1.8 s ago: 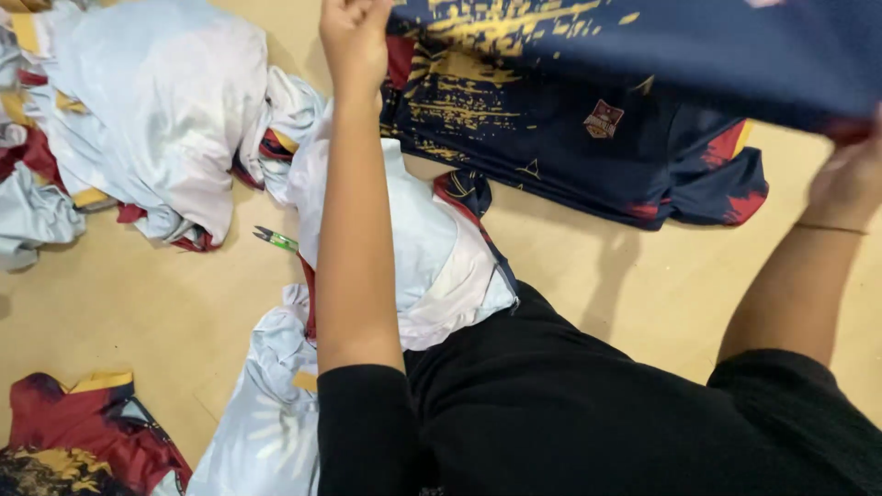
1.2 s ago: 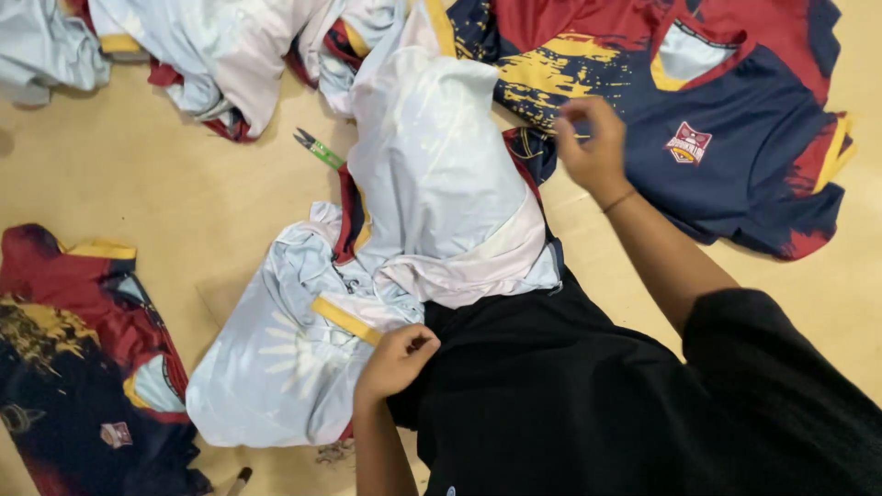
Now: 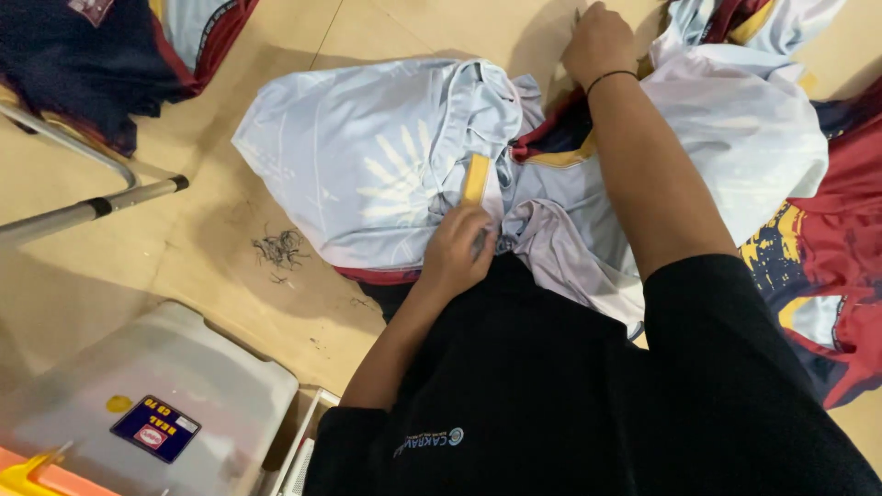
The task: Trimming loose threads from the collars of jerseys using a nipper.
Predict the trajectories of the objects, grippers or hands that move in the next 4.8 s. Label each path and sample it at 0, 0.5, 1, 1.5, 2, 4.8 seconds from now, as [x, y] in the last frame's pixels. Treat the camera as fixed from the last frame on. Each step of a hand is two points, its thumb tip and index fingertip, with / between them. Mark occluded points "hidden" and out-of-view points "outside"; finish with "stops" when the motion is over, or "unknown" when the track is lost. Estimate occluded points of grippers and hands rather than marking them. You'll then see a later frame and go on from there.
green thread nipper: [634, 88] [636, 118] [637, 149] [623, 143] outside hidden
left hand: [501, 237]/[496, 229] [584, 178]/[588, 157] [591, 139]/[586, 137] [609, 134]/[602, 128] [322, 243]/[316, 231] [764, 9]/outside

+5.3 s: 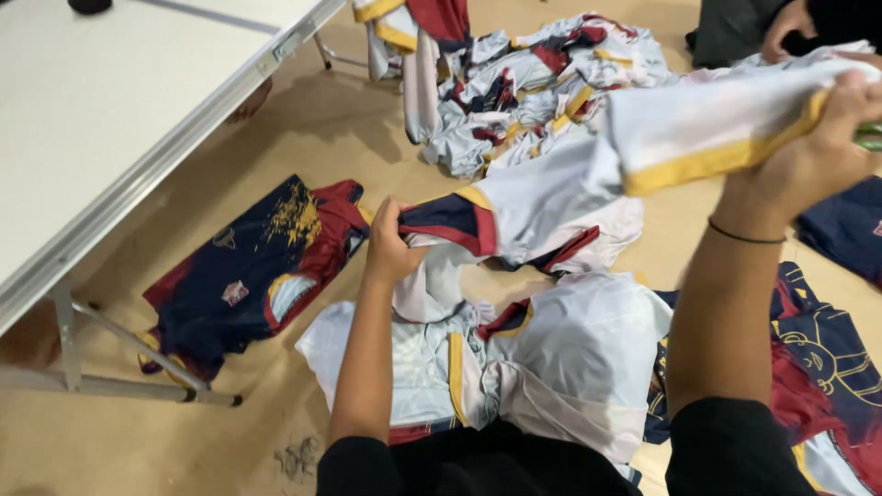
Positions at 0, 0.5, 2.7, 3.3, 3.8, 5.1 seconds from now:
green thread nipper: [868, 135] hidden hidden [672, 320] [558, 324] [534, 317]
inside-out pale blue jersey: [565, 193] [534, 296] [472, 329] [528, 351] [527, 369] [513, 377]
left hand: [434, 235]/[410, 213] [347, 247]/[346, 240] [348, 358]/[329, 366] [458, 362]/[449, 354] [511, 368]/[512, 358] [323, 439]/[324, 439]
right hand: [832, 73]/[837, 100] [781, 284]/[783, 283] unknown

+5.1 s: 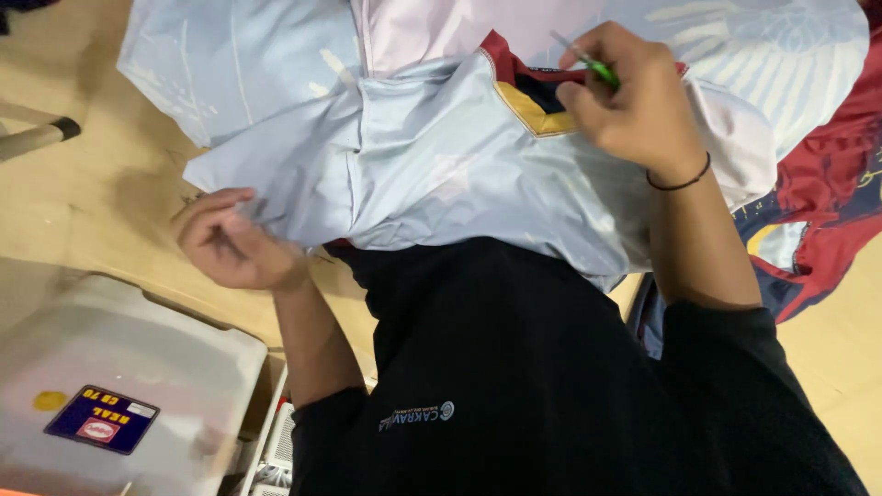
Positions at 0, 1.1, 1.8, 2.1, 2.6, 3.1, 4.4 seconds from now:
green thread nipper: [593, 65] [599, 90] [583, 136] [592, 129] [612, 117] [590, 127] [592, 78]
inside-out pale blue jersey: [524, 152] [516, 149] [522, 105] [520, 86] [511, 73] [509, 72] [517, 60]
left hand: [240, 212]/[239, 206] [483, 117]/[461, 121] [494, 129]/[502, 102] [497, 126]/[502, 104] [505, 108]/[501, 103] [484, 117]/[480, 104] [536, 117]/[530, 106]
right hand: [572, 82]/[581, 68] [569, 76]/[583, 71] [547, 99]/[575, 92] [554, 89]/[577, 88] [578, 90]/[592, 85] [554, 91]/[573, 95] [561, 76]/[570, 82]

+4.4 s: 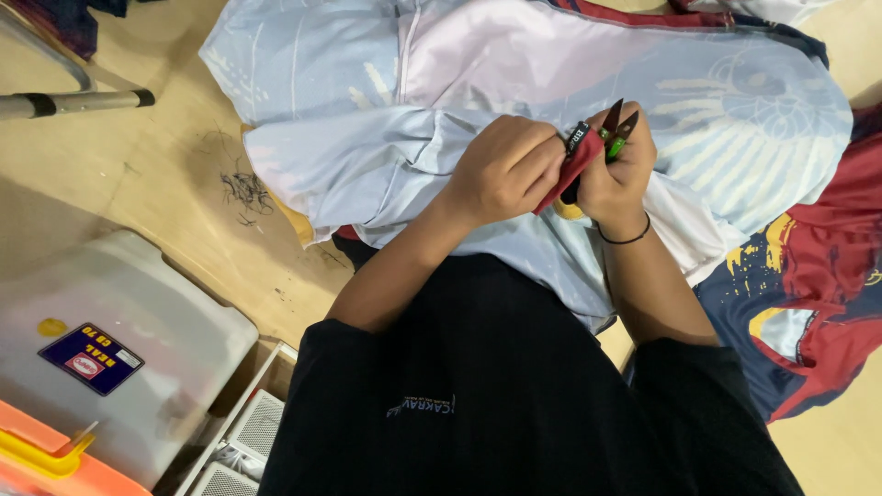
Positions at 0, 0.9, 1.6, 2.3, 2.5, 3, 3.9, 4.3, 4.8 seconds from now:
green thread nipper: [616, 135] [592, 162] [569, 162] [610, 126] [567, 110] [586, 119] [610, 148] [611, 143] [627, 119]
inside-out pale blue jersey: [551, 110] [555, 109] [549, 110] [534, 149] [527, 153] [529, 143] [557, 132] [557, 135] [563, 124]
left hand: [561, 159]/[557, 149] [520, 161]/[522, 152] [517, 161]/[519, 155] [210, 154]/[220, 153] [213, 218]/[214, 223] [514, 177]/[483, 174] [499, 168]/[505, 122] [502, 160]/[515, 123] [530, 163]/[527, 156]
right hand: [588, 129]/[596, 136] [570, 174]/[601, 157] [552, 177]/[592, 161] [588, 152]/[602, 120] [553, 138]/[553, 93] [567, 134]/[565, 120] [581, 159]/[584, 143] [587, 158]/[583, 140] [596, 128]/[611, 118]

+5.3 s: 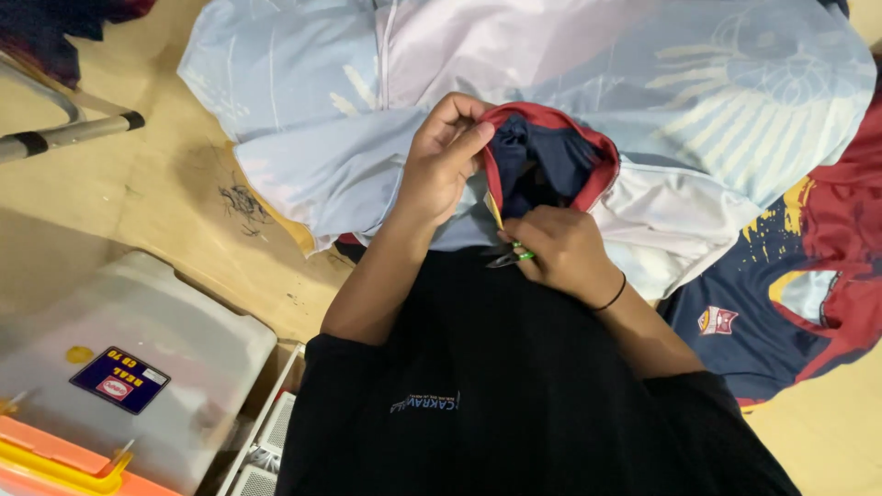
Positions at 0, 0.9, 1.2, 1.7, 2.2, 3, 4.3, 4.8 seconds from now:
green thread nipper: [513, 255] [716, 175] [726, 186] [770, 186] [869, 126] outside [838, 9] [676, 93]
inside-out pale blue jersey: [531, 96] [558, 124] [556, 127] [542, 141] [551, 137] [542, 130] [560, 158] [527, 148]
left hand: [486, 129]/[483, 121] [474, 130]/[467, 125] [528, 169]/[505, 144] [601, 277]/[598, 273] [432, 77]/[401, 48] [408, 146]/[395, 150] [341, 168]/[331, 190] [351, 178]/[332, 188]
right hand: [516, 250]/[509, 231] [668, 204]/[690, 195] [661, 209]/[697, 209] [699, 180]/[731, 198] [863, 96]/[843, 120] [823, 145]/[846, 158] [782, 46]/[799, 30] [719, 139]/[709, 126]

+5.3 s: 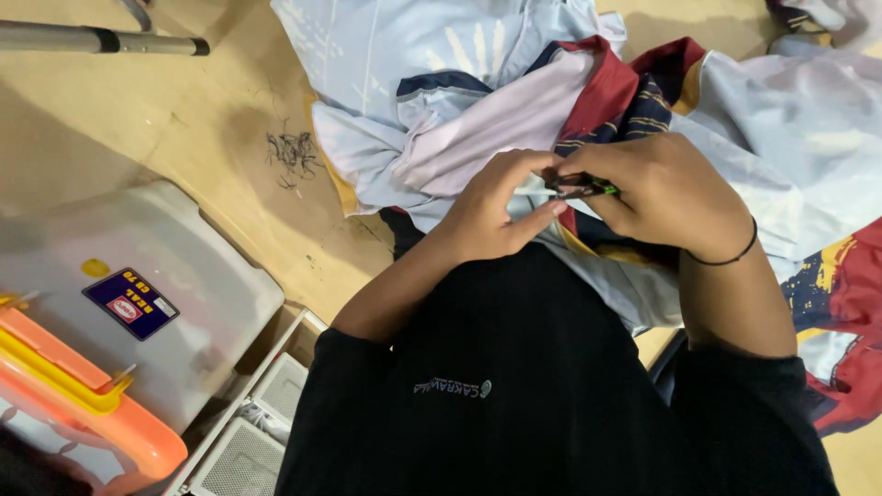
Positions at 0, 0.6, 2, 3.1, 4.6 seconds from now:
green thread nipper: [582, 185] [650, 136] [671, 106] [666, 93] [675, 75]
inside-out pale blue jersey: [593, 131] [596, 160] [635, 180] [626, 181] [590, 172]
left hand: [561, 210]/[560, 161] [530, 193]/[527, 191] [617, 141]/[610, 135] [620, 137]/[619, 128] [609, 108]/[600, 103]
right hand: [578, 196]/[566, 173] [623, 172]/[613, 142] [662, 135]/[645, 126] [647, 127]/[636, 111] [640, 92]/[648, 91]

